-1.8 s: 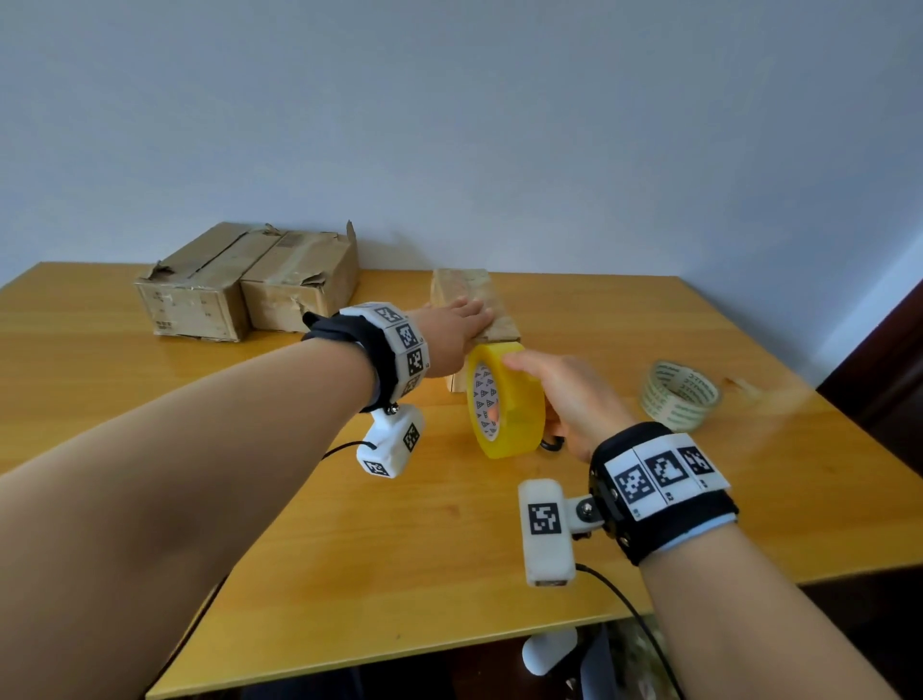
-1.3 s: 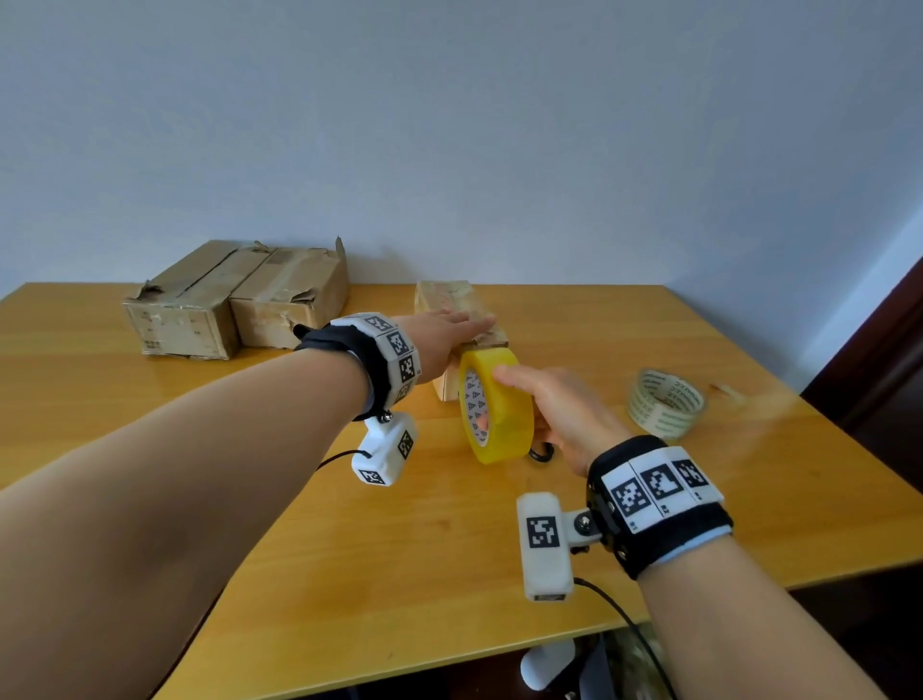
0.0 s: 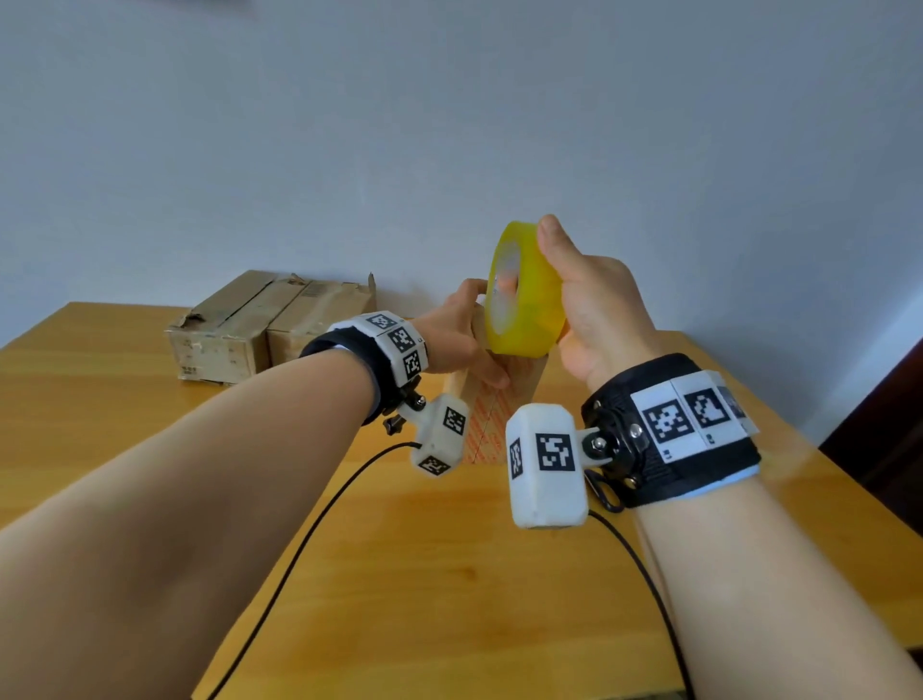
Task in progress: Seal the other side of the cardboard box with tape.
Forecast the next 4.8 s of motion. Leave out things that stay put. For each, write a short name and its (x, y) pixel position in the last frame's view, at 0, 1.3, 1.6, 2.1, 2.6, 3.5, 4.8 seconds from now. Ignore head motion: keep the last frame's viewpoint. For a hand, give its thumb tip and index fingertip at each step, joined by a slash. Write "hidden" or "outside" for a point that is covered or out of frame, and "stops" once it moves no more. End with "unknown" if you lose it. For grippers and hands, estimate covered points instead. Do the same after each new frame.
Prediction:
small cardboard box: (498, 393) (450, 361) (453, 380) (454, 391) (457, 397) (466, 399) (495, 401)
yellow tape roll: (525, 290) (502, 373) (492, 351) (456, 323) (467, 320) (522, 388) (550, 428)
left hand: (507, 381)/(492, 295) (467, 325)/(447, 295) (459, 323)/(438, 333) (423, 318)/(418, 333) (468, 385)/(431, 302) (446, 379)/(454, 327) (492, 376)/(486, 319)
right hand: (542, 222)/(518, 261) (501, 308)/(480, 344) (492, 305)/(477, 326) (467, 304)/(455, 325) (478, 297)/(463, 318) (512, 309)/(506, 351) (542, 349)/(543, 385)

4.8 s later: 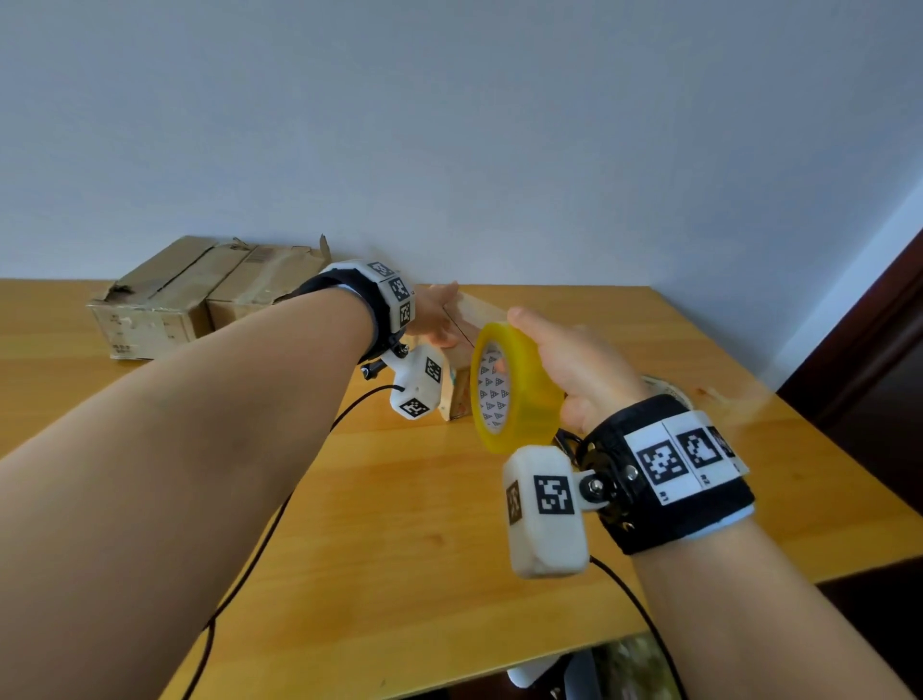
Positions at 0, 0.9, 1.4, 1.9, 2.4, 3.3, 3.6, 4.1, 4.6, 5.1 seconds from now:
small cardboard box: (459, 364) (447, 367) (440, 367) (445, 359) (449, 359) (452, 371) (453, 374) (466, 374) (471, 373) (463, 368)
yellow tape roll: (513, 388) (506, 372) (504, 393) (488, 435) (482, 426) (473, 455) (484, 461) (485, 478) stops
left hand: (453, 338)/(446, 279) (460, 319)/(437, 285) (437, 312)/(440, 301) (435, 318)/(449, 317) (452, 356)/(469, 286) (451, 356)/(465, 311) (448, 357)/(465, 311) (458, 365)/(473, 322) (455, 352)/(468, 329) (446, 427)/(492, 356)
right hand: (501, 305)/(506, 344) (489, 282)/(491, 328) (495, 301)/(488, 346) (477, 358)/(475, 392) (483, 357)/(471, 386) (473, 375)/(488, 396) (486, 383)/(485, 411) (488, 402)/(480, 428) (477, 405)/(473, 424) (474, 397)/(467, 428)

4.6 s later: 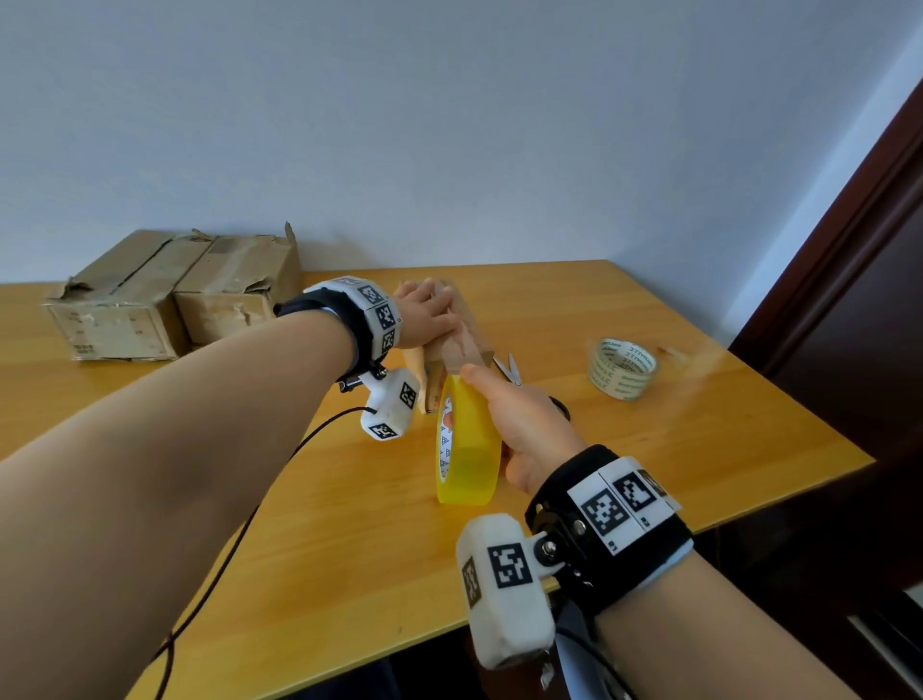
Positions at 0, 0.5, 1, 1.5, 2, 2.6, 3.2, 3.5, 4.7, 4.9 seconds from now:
small cardboard box: (450, 346) (444, 340) (433, 330) (429, 312) (421, 313) (389, 293) (383, 267) (384, 267) (405, 297) (409, 292)
yellow tape roll: (467, 439) (469, 437) (469, 396) (463, 219) (428, 209) (433, 223) (447, 275) (443, 286) (449, 257) (453, 240)
left hand: (434, 327)/(444, 305) (433, 397)/(470, 327) (429, 333)/(465, 295) (419, 268)/(442, 248) (422, 310)/(400, 237) (402, 269)/(398, 205) (403, 240)/(395, 184) (410, 238)/(395, 184) (411, 224)/(413, 210) (405, 212)/(418, 202)
right hand: (462, 370)/(458, 391) (458, 363)/(453, 395) (448, 335)/(438, 362) (466, 150)/(441, 176) (430, 144)/(409, 174) (438, 153)/(421, 175) (444, 200)/(425, 226) (439, 217)/(417, 246) (454, 187)/(442, 211) (449, 162)/(442, 195)

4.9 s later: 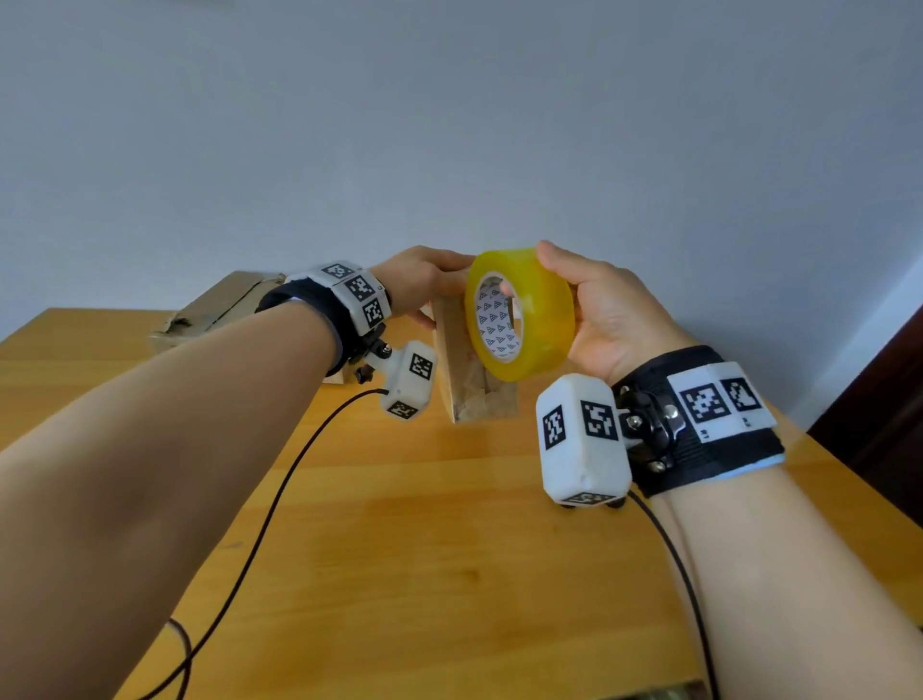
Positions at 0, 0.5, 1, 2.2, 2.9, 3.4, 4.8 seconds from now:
small cardboard box: (470, 355) (465, 327) (503, 335) (516, 338) (500, 326) (499, 333) (568, 389)
yellow tape roll: (519, 313) (480, 383) (458, 422) (470, 414) (465, 412) (454, 423) (429, 411)
black-handled scissors: hidden hidden hidden (575, 462) (571, 459) (530, 416) (504, 453)
left hand: (474, 280)/(487, 269) (464, 320)/(468, 272) (463, 354)/(456, 366) (490, 362)/(489, 361) (473, 364)/(473, 356) (464, 363)/(459, 358) (441, 356)/(448, 327)
right hand: (523, 244)/(512, 268) (487, 364)/(477, 362) (466, 436)/(457, 412) (573, 464)/(580, 434) (586, 476)/(591, 477) (532, 447)/(534, 434) (516, 457)/(504, 451)

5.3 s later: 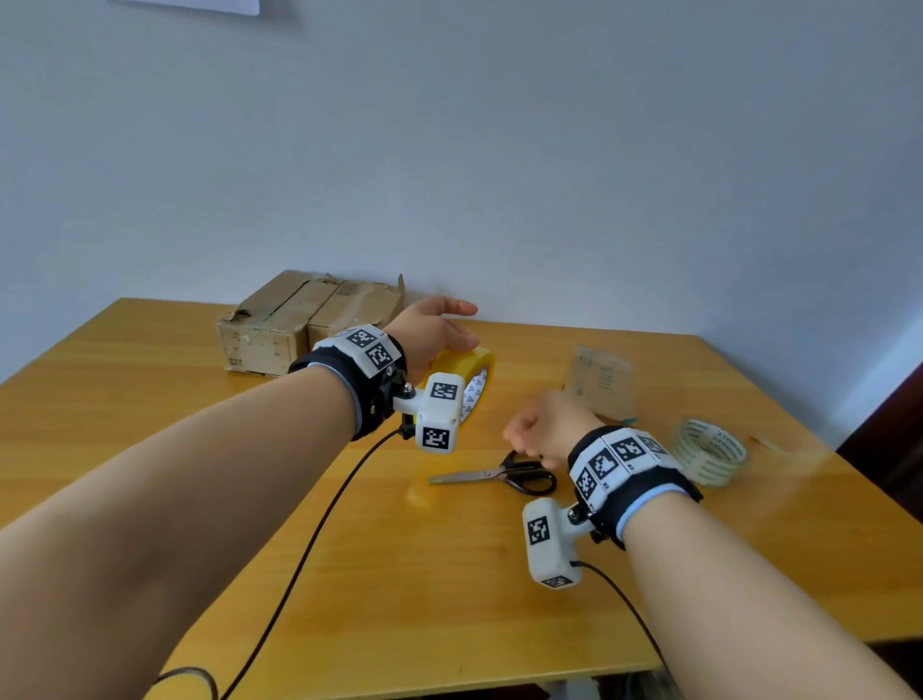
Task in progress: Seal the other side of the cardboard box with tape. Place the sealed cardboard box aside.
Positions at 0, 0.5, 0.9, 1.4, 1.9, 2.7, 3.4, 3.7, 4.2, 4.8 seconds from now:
small cardboard box: (601, 385) (601, 385) (601, 385) (601, 385) (577, 395) (561, 347) (494, 346) (497, 352) (505, 356) (489, 348)
yellow tape roll: (464, 382) (455, 395) (469, 407) (463, 357) (460, 340) (439, 353) stops
left hand: (470, 345)/(475, 313) (473, 364)/(489, 335) (482, 404)/(468, 373) (476, 380)/(461, 332) (454, 355)/(456, 341) (531, 326)/(526, 327) (497, 304)/(485, 327) (530, 377)/(495, 301) (508, 387)/(496, 321) (483, 386)/(481, 308)
right hand: (516, 430)/(504, 435) (470, 378)/(477, 366) (478, 378)/(481, 377) (478, 350)/(505, 374) (604, 358)/(593, 352) (585, 310)/(578, 314) (512, 286)/(513, 317) (500, 267)/(532, 292) (515, 273)/(533, 325) (514, 257)/(512, 310)

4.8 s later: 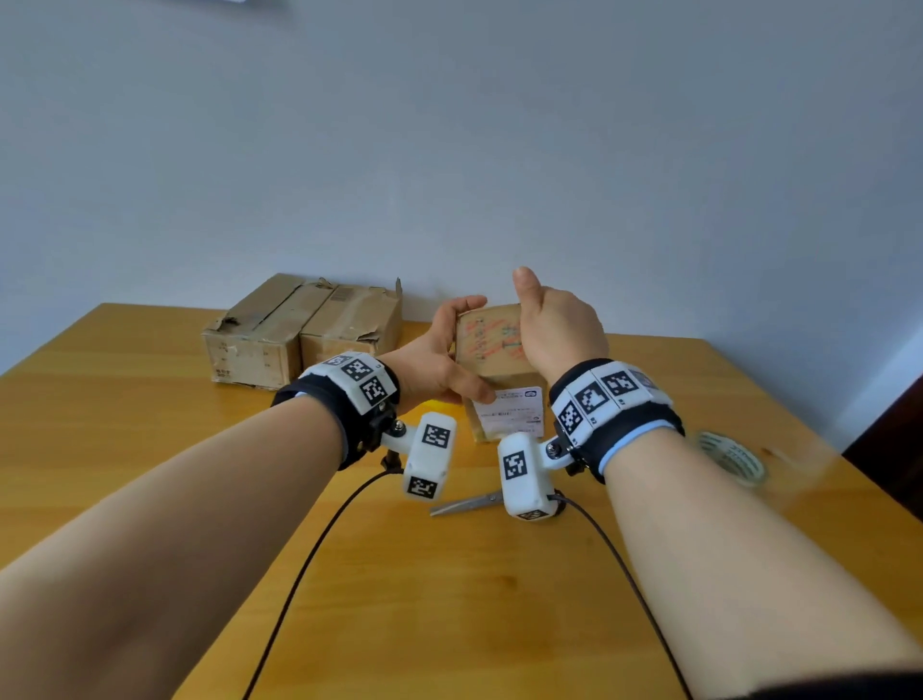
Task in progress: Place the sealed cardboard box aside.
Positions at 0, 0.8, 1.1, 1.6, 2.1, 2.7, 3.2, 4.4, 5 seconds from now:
small cardboard box: (500, 369) (419, 427) (428, 430) (452, 432) (490, 441) (504, 452) (514, 444) (483, 399) (458, 391)
left hand: (491, 405)/(488, 319) (435, 462)/(424, 387) (429, 458)/(426, 389) (441, 460)/(441, 387) (473, 474)/(463, 392) (504, 476)/(502, 369) (502, 468)/(498, 349) (502, 423)/(481, 354) (469, 423)/(449, 318)
right hand: (524, 265)/(520, 320) (415, 348)/(423, 378) (418, 348)/(427, 377) (454, 344)/(477, 393) (512, 355)/(520, 391) (513, 391)/(519, 378) (518, 377)/(514, 395) (499, 296)/(506, 346) (480, 313)/(475, 312)

